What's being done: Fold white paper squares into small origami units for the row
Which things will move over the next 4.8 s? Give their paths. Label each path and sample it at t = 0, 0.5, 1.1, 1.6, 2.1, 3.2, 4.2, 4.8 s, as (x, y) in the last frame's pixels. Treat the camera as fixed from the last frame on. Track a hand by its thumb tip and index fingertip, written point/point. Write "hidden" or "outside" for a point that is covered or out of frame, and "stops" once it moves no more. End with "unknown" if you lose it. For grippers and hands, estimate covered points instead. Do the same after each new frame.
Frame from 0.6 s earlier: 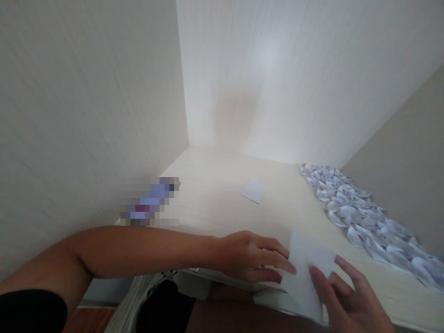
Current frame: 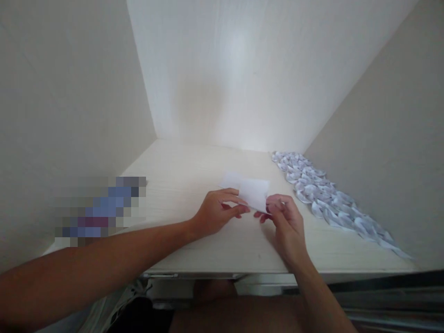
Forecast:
white paper square: (254, 194) (248, 201) (250, 205) (252, 207) (252, 210) (253, 210) (250, 211) (249, 215)
left hand: (252, 209)/(249, 207) (248, 201)/(243, 186) (250, 204)/(246, 194) (249, 202)/(245, 195) (249, 202)/(246, 195) (250, 202)/(245, 198) (244, 202)/(244, 201) (243, 205)/(244, 204)
right hand: (265, 203)/(267, 198) (252, 203)/(252, 211) (258, 202)/(258, 208) (261, 204)/(264, 208) (260, 205)/(263, 199) (261, 206)/(263, 200) (254, 205)/(253, 203) (245, 207)/(247, 212)

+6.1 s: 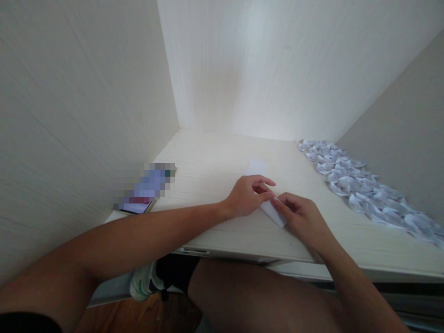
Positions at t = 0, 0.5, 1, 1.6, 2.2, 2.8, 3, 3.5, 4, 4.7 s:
white paper square: (273, 210) (280, 204) (284, 202) (285, 206) (283, 209) (286, 212) (285, 210) (287, 207) (289, 203) (290, 201)
left hand: (274, 196)/(276, 186) (280, 196)/(275, 187) (285, 194)/(276, 190) (286, 196)/(277, 192) (287, 198)/(277, 191) (289, 201)/(281, 193) (288, 204)/(280, 193) (282, 207)/(280, 196) (282, 210)/(279, 199) (281, 203)/(279, 190)
right hand: (273, 197)/(275, 212) (281, 193)/(279, 203) (285, 190)/(283, 202) (286, 192)/(284, 199) (282, 194)/(282, 203) (284, 193)/(282, 198) (285, 193)/(285, 197) (291, 192)/(291, 197) (297, 189)/(295, 196) (298, 186)/(296, 192)

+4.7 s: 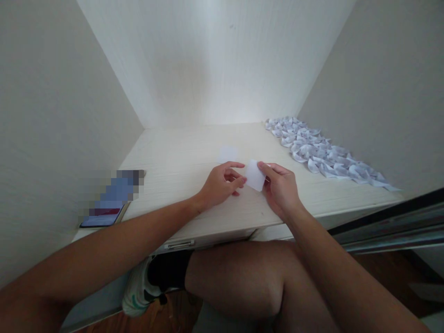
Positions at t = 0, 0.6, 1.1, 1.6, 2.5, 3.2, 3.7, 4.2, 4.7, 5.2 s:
white paper square: (255, 176) (256, 179) (256, 178) (247, 164) (250, 167) (251, 169) (252, 170) (252, 172) (248, 174) (246, 174)
left hand: (248, 180)/(245, 168) (243, 184)/(253, 177) (248, 181)/(252, 179) (244, 171)/(245, 169) (247, 170)/(244, 160) (249, 170)/(245, 163) (250, 167)/(245, 163) (250, 168)/(247, 167) (248, 168)/(244, 171) (254, 177)/(245, 179)
right hand: (257, 161)/(258, 167) (252, 164)/(253, 170) (250, 167)/(251, 164) (249, 176)/(250, 168) (250, 170)/(252, 178) (249, 170)/(253, 162) (250, 168)/(253, 166) (248, 168)/(250, 173) stops

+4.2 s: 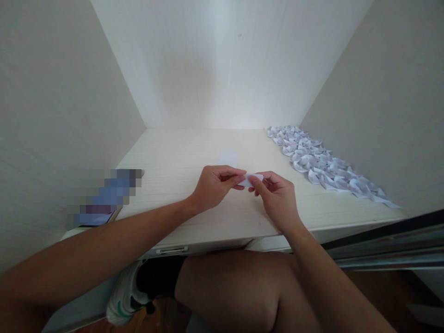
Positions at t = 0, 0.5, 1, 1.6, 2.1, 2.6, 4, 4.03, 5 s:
white paper square: (252, 179) (248, 181) (246, 181) (245, 179) (242, 179) (243, 178) (247, 174) (247, 174) (236, 192)
left hand: (250, 176)/(247, 174) (249, 175)/(244, 178) (254, 185)/(245, 186) (254, 186)/(247, 190) (258, 189)/(250, 192) (261, 192)/(251, 195) (246, 173)/(239, 167) (245, 173)/(240, 167) (237, 185)/(239, 180)
right hand: (249, 175)/(250, 180) (249, 178)/(249, 181) (249, 178)/(249, 182) (249, 177)/(250, 182) (247, 178)/(248, 185) (247, 175)/(249, 183) (247, 176)/(246, 180) (249, 174)/(246, 180) (242, 185)/(241, 191)

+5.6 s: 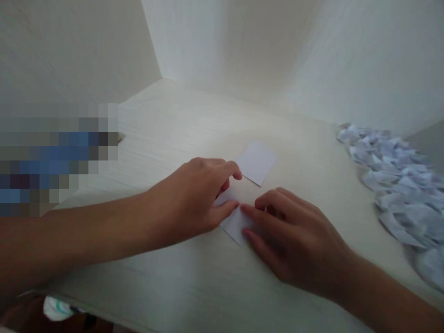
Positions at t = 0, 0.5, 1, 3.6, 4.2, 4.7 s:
white paper square: (236, 220) (237, 218) (244, 222) (239, 221) (242, 204) (251, 222)
left hand: (238, 202)/(244, 186) (236, 196)/(239, 195) (224, 206)/(244, 219) (236, 216)/(223, 219) (232, 217)/(241, 195) (249, 218)/(256, 202)
right hand: (247, 227)/(240, 216) (253, 222)/(245, 221) (255, 219)/(249, 220) (251, 219)/(241, 209) (238, 214)/(240, 181) (247, 215)/(254, 200)

